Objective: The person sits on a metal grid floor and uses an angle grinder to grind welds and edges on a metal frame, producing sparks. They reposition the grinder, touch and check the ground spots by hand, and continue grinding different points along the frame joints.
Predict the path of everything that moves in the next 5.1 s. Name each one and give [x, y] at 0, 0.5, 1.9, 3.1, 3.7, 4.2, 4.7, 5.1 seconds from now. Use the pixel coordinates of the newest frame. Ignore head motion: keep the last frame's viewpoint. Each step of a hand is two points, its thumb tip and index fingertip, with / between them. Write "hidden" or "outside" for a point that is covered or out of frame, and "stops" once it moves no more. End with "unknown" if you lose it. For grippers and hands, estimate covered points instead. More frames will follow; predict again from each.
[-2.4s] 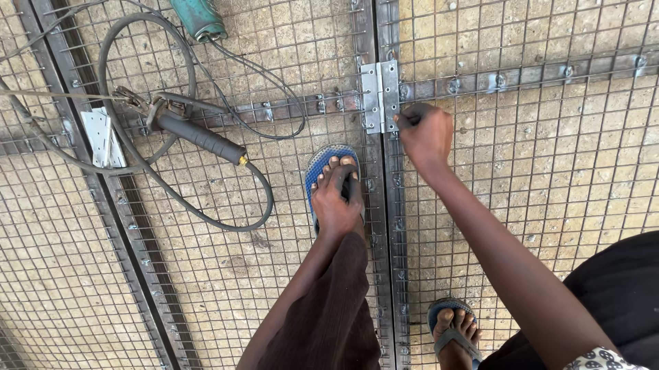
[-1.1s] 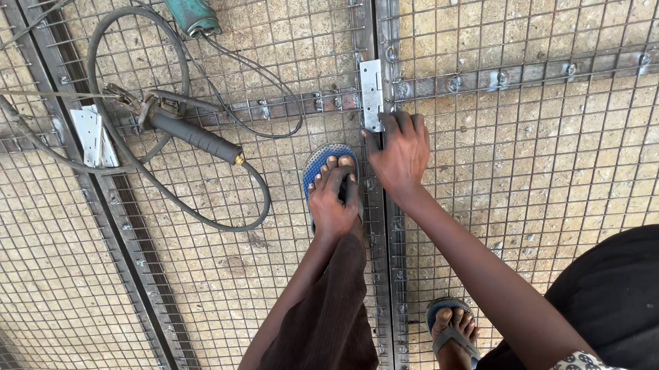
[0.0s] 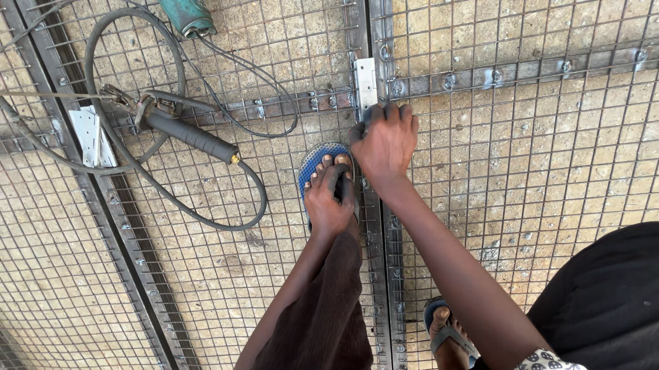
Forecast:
silver metal hinge: [367, 90] [366, 94] [364, 103] stops
teal angle grinder with green disc: [186, 15] [186, 15] outside [365, 209] [395, 209] [366, 181] [351, 191] [353, 189]
left hand: [346, 176]/[344, 168] [349, 183]/[334, 162] outside [355, 261]/[365, 186] [341, 284]/[375, 273] [332, 246]/[357, 196] [308, 228]/[349, 191] [310, 227]/[348, 191]
right hand: [359, 124]/[374, 116] [346, 166]/[354, 150] [471, 72]/[523, 37] [377, 201]/[354, 195] [415, 194]/[382, 190] [382, 170]/[345, 171] [356, 181]/[327, 182] [352, 179]/[328, 180]

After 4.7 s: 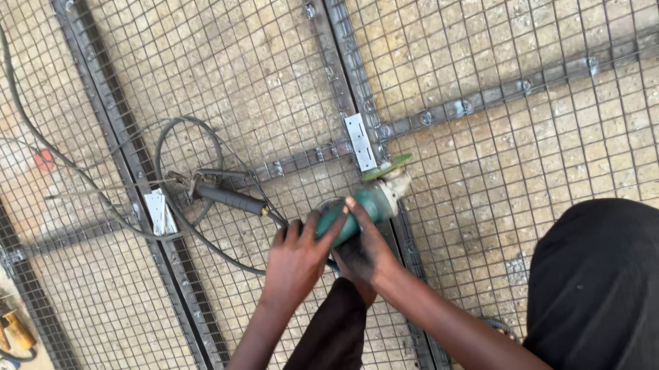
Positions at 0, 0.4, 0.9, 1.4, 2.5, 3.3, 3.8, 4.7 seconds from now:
left hand: [317, 249]/[343, 210] [320, 248]/[344, 211] [326, 248]/[349, 210] [326, 248]/[348, 210] [325, 249]/[348, 212] [321, 256]/[342, 229] [329, 248]/[351, 219] [328, 250]/[350, 217]
right hand: [355, 205]/[335, 211] [352, 203]/[335, 210] [354, 202]/[338, 209] [355, 201]/[339, 209] [354, 203]/[340, 210] [345, 221]/[337, 220] [352, 212]/[338, 214] [353, 209]/[339, 212]

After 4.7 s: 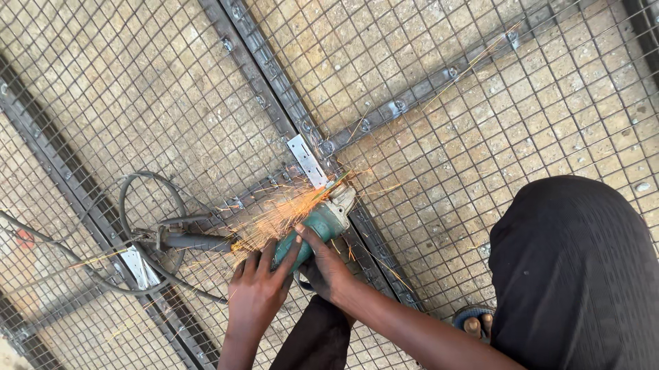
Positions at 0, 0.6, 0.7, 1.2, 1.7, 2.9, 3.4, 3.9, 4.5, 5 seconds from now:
teal angle grinder with green disc: [314, 228] [300, 246] [305, 241] [402, 194] [407, 192] [409, 189] [413, 191] [404, 192] [398, 182] [396, 183]
left hand: [288, 274]/[298, 239] [294, 295]/[279, 262] [311, 299]/[282, 255] [376, 308]/[393, 252] [385, 289]/[398, 245] [383, 291]/[397, 259] [388, 290]/[400, 263] [389, 288]/[399, 272] stops
right hand: [303, 229]/[296, 232] [285, 254]/[294, 236] [294, 242]/[300, 227] [383, 196]/[395, 183] [390, 194]/[403, 195] [391, 187]/[401, 192] [395, 186]/[403, 190] [387, 190]/[398, 197] [380, 181]/[391, 186] [378, 180]/[389, 182]

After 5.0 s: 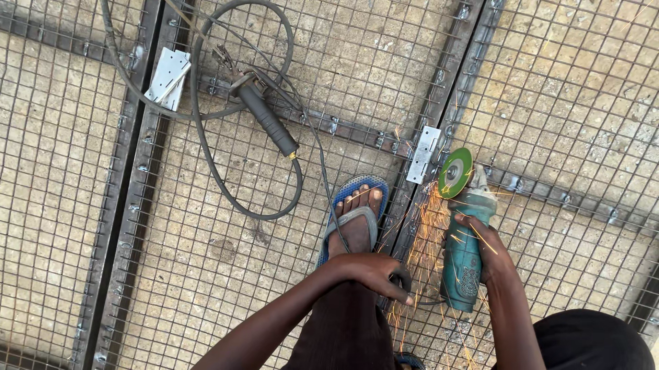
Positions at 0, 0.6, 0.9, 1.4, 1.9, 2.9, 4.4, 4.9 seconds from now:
teal angle grinder with green disc: [466, 232] [468, 231] [467, 233] [467, 230] [470, 221] [470, 217] [475, 215] [475, 213]
left hand: [406, 305]/[401, 297] [403, 300]/[386, 293] [405, 302]/[397, 294] [407, 302]/[399, 296] [410, 304]/[399, 299] [407, 304]/[386, 293] [414, 300]/[400, 294] [416, 297]/[399, 292]
right hand: [460, 219]/[453, 225] [460, 217]/[453, 221] [460, 220]/[456, 225] [460, 218]/[453, 225] [465, 207]/[458, 216] [464, 204]/[459, 210] [467, 202]/[463, 209] [468, 201]/[463, 209]

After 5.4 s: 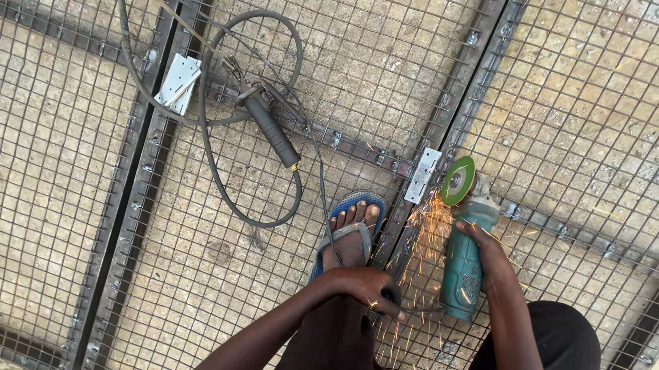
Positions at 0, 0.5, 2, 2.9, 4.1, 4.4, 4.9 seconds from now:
silver metal hinge: [422, 176] [422, 176] [410, 178] stops
teal angle grinder with green disc: [468, 239] [513, 270] [506, 263] [497, 264] [494, 262] stops
left hand: [398, 319]/[387, 312] [401, 254]/[400, 245] [411, 236]/[418, 210] [414, 239]/[406, 219] [397, 236]/[396, 219] [407, 230]/[406, 219] [412, 212]/[418, 203]
right hand: [461, 226]/[454, 232] [515, 264]/[493, 257] [506, 255]/[492, 249] [494, 254]/[486, 251] [488, 254]/[482, 251] stops

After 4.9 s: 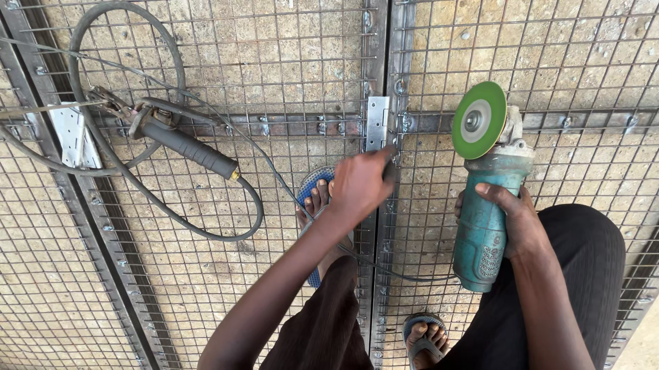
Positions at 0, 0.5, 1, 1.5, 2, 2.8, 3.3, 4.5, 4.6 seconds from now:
teal angle grinder with green disc: [490, 195] [491, 196] [477, 174] [509, 146] [522, 96] [515, 90] [517, 89] [500, 99] [500, 98]
left hand: [387, 171]/[392, 157] [378, 160]/[383, 146] [398, 209]/[396, 186] [346, 223]/[347, 206] [359, 229]/[359, 200] [359, 237]/[359, 203] stops
right hand: [481, 190]/[477, 182] [482, 189]/[478, 182] [468, 174]/[471, 160] [478, 149]/[509, 121] [489, 112]/[504, 87] [479, 101]/[500, 87] [481, 101]/[511, 84] [464, 112]/[486, 91] [465, 109]/[489, 90]

